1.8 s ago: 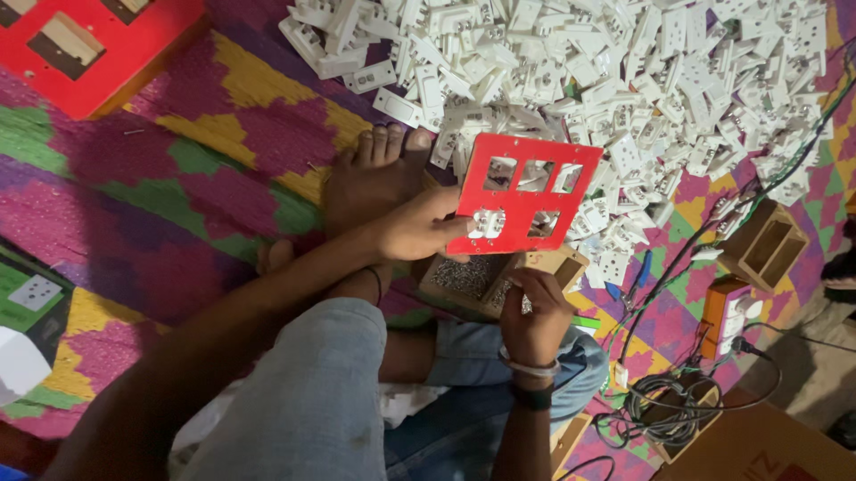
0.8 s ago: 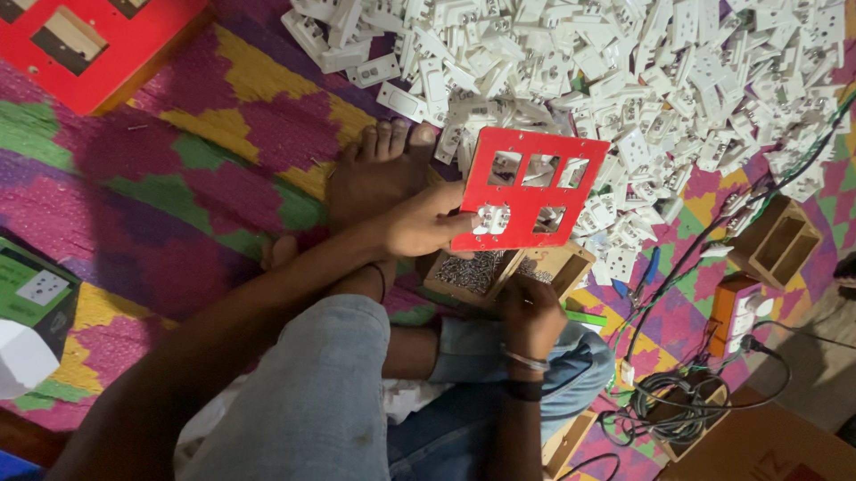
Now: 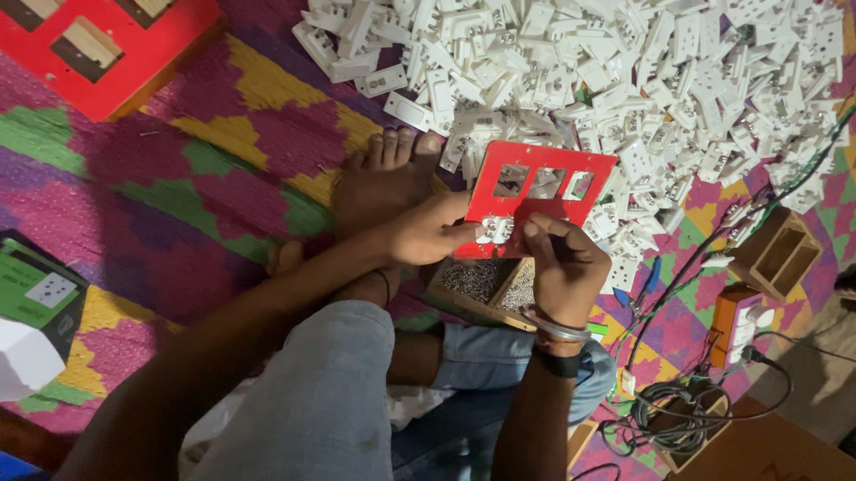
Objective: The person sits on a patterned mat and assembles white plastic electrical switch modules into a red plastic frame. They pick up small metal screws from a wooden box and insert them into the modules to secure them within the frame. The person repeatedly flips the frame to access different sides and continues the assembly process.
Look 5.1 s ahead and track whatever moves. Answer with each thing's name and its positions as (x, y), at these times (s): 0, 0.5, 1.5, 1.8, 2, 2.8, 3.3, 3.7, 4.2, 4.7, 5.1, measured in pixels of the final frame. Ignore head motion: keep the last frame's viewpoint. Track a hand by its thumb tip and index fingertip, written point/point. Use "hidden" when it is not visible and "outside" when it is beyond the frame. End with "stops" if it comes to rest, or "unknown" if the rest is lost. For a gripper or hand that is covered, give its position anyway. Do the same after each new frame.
left hand: (482, 232)/(505, 204) (485, 236)/(499, 223) (480, 235)/(494, 201) (479, 235)/(494, 201) (474, 232)/(494, 198) (487, 236)/(507, 197) (485, 236)/(503, 226) (485, 234)/(508, 211) (487, 238)/(506, 224) stops
right hand: (532, 226)/(536, 218) (504, 219)/(504, 211) (498, 220)/(499, 215) (510, 215)/(508, 208) (497, 210)/(507, 214) (547, 212)/(553, 214) (584, 250)/(609, 231) (525, 306)/(536, 300) (517, 299)/(524, 298) (525, 235)/(523, 232) (521, 231)/(518, 229)

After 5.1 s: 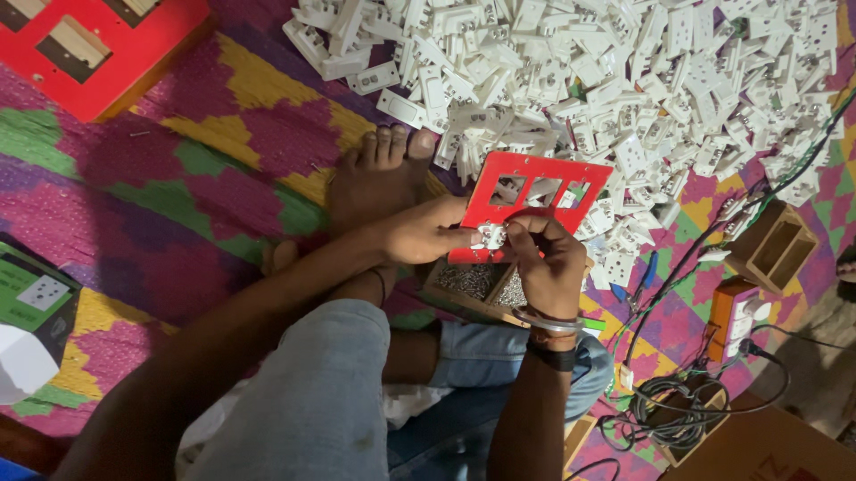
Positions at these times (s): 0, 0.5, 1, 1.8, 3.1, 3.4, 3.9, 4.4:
red plastic switch frame: (530, 210) (529, 209) (524, 204) (532, 211) (506, 196) (507, 195) (497, 193) (499, 190)
left hand: (480, 241)/(499, 224) (479, 240)/(502, 221) (476, 237)/(499, 216) (477, 241)/(502, 214) (455, 238)/(465, 220) (448, 237)/(430, 223) (425, 232)/(424, 163) (441, 203)/(414, 153)
right hand: (515, 227)/(512, 226) (516, 229)/(516, 226) (523, 209)/(527, 215) (503, 229)/(511, 231) (503, 250)/(484, 204) (506, 255)/(488, 209) (547, 235)/(516, 250) (482, 252)/(495, 232)

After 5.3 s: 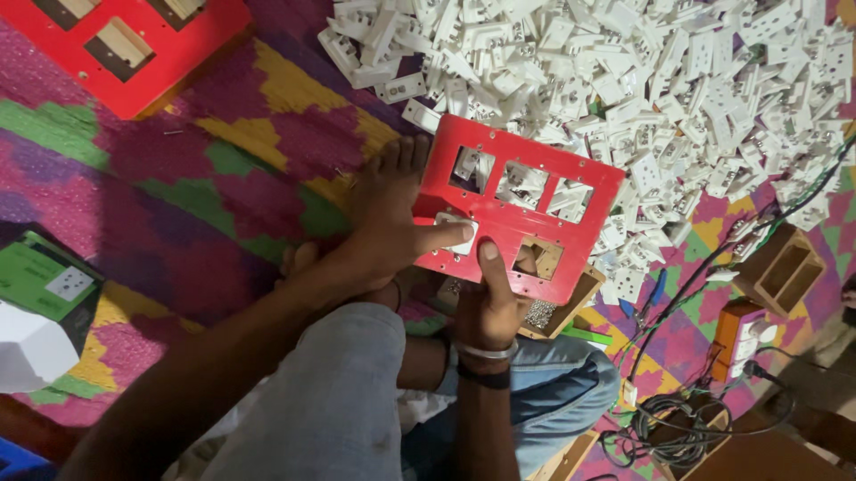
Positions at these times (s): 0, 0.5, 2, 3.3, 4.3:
red plastic switch frame: (516, 208) (512, 214) (466, 112) (480, 158) (494, 170)
left hand: (466, 234)/(433, 153) (463, 228)/(439, 157) (399, 139)/(421, 149) (427, 171)/(443, 161) (444, 182)/(450, 181)
right hand: (491, 252)/(496, 241) (483, 256)/(486, 254) (490, 284)/(496, 269) (493, 287)/(505, 279) (517, 288)/(510, 295)

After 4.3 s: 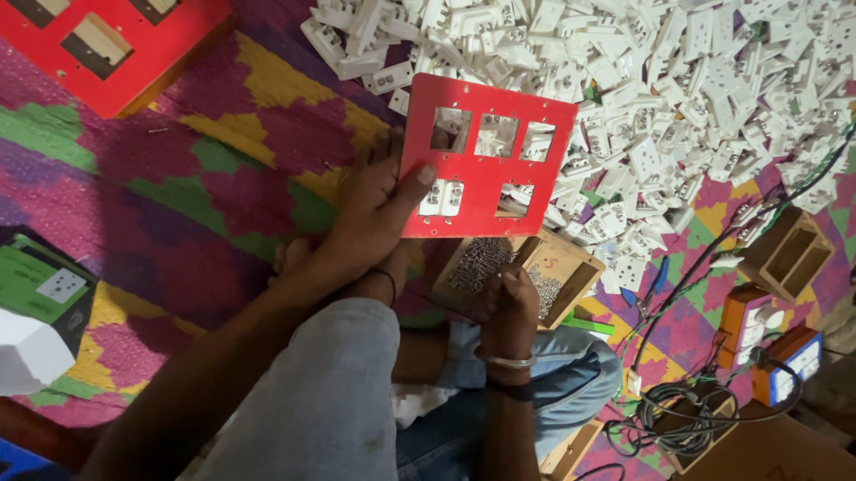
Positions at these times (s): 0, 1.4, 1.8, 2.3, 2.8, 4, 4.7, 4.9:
red plastic switch frame: (484, 158) (535, 245) (531, 244) (523, 246) (517, 234) (525, 199) (518, 188) (519, 188)
left hand: (432, 172)/(441, 171) (478, 222)/(441, 144) (476, 220)/(442, 137) (471, 220)/(433, 147) (466, 220)/(436, 138) (477, 185)/(443, 152) (474, 184)/(446, 163) (478, 184)/(454, 162)
right hand: (514, 279)/(507, 287) (563, 248)/(539, 228) (570, 255)/(537, 230) (571, 264)/(527, 233) (571, 267)/(514, 228) (557, 298)/(551, 282) (529, 298)/(540, 292) (526, 291)/(530, 285)

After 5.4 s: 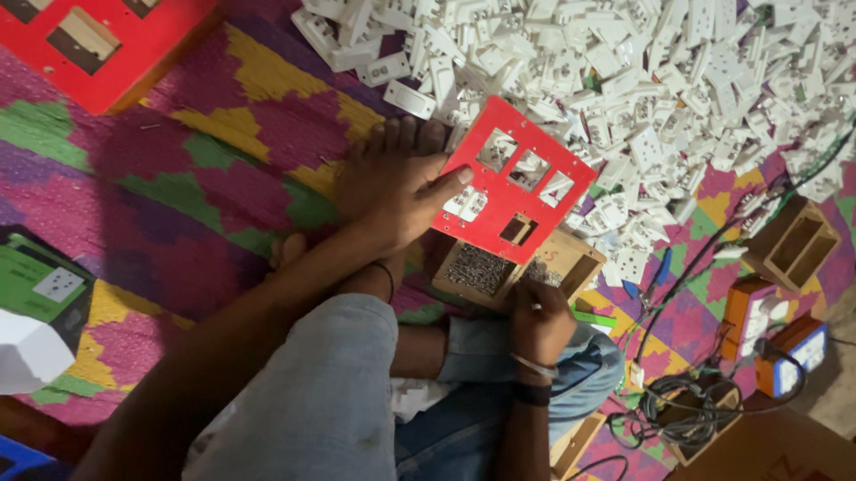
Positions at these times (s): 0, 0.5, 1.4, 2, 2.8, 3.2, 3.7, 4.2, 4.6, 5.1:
red plastic switch frame: (511, 179) (509, 184) (507, 187) (504, 186) (512, 192) (514, 190) (521, 188) (574, 232) (525, 200) (499, 179)
left hand: (470, 174)/(442, 135) (467, 181)/(443, 146) (470, 188)/(449, 155) (468, 187)/(445, 154) (473, 195)/(449, 166) (472, 195)/(454, 172) (474, 187)/(448, 164) (448, 202)/(461, 127) (438, 158)/(431, 130) (414, 184)/(425, 127)
right hand: (522, 285)/(527, 281) (546, 267)/(546, 268) (491, 202)/(495, 204) (502, 194)/(514, 194) (497, 201)/(526, 208) (496, 200)/(527, 204) (551, 208)/(558, 207) (600, 292)/(612, 276) (555, 264)/(554, 248) (623, 151)/(620, 151)

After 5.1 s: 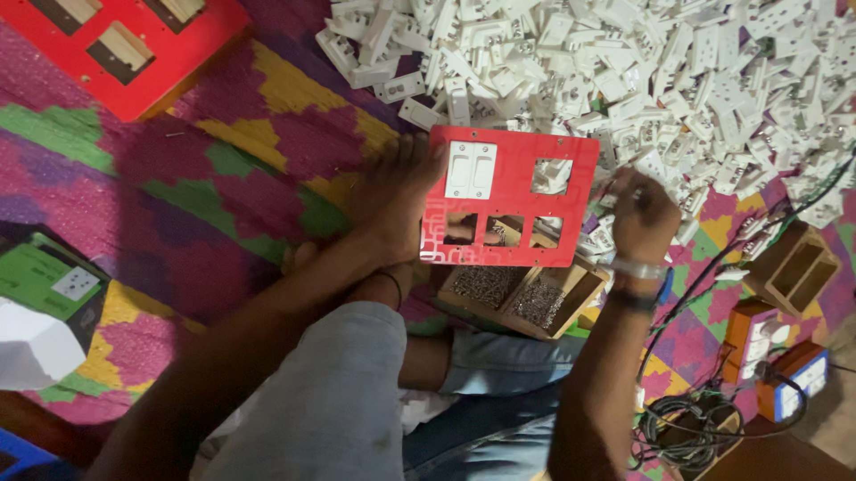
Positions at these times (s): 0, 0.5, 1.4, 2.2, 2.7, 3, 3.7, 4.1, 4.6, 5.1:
white switch module: hidden (625, 119) (546, 197) (541, 199) stops
white switch module: hidden hidden hidden (648, 133) (572, 205) (576, 201) (558, 202) stops
left hand: (426, 199)/(438, 145) (430, 185)/(439, 147) (436, 172)/(428, 158) (451, 173)/(441, 157) (451, 165)/(432, 151) (449, 171)/(436, 161) (457, 171)/(437, 151) (456, 168)/(436, 150) (465, 170)/(440, 153) (454, 172)/(437, 153)
right hand: (627, 173)/(625, 174) (606, 125)/(659, 108) (533, 221)/(557, 171) (627, 142)/(660, 118) (593, 213)/(600, 205) (587, 216)/(582, 212) (564, 211)/(567, 218) (568, 209)/(567, 214) (557, 201)/(565, 195) (556, 202)/(566, 193)

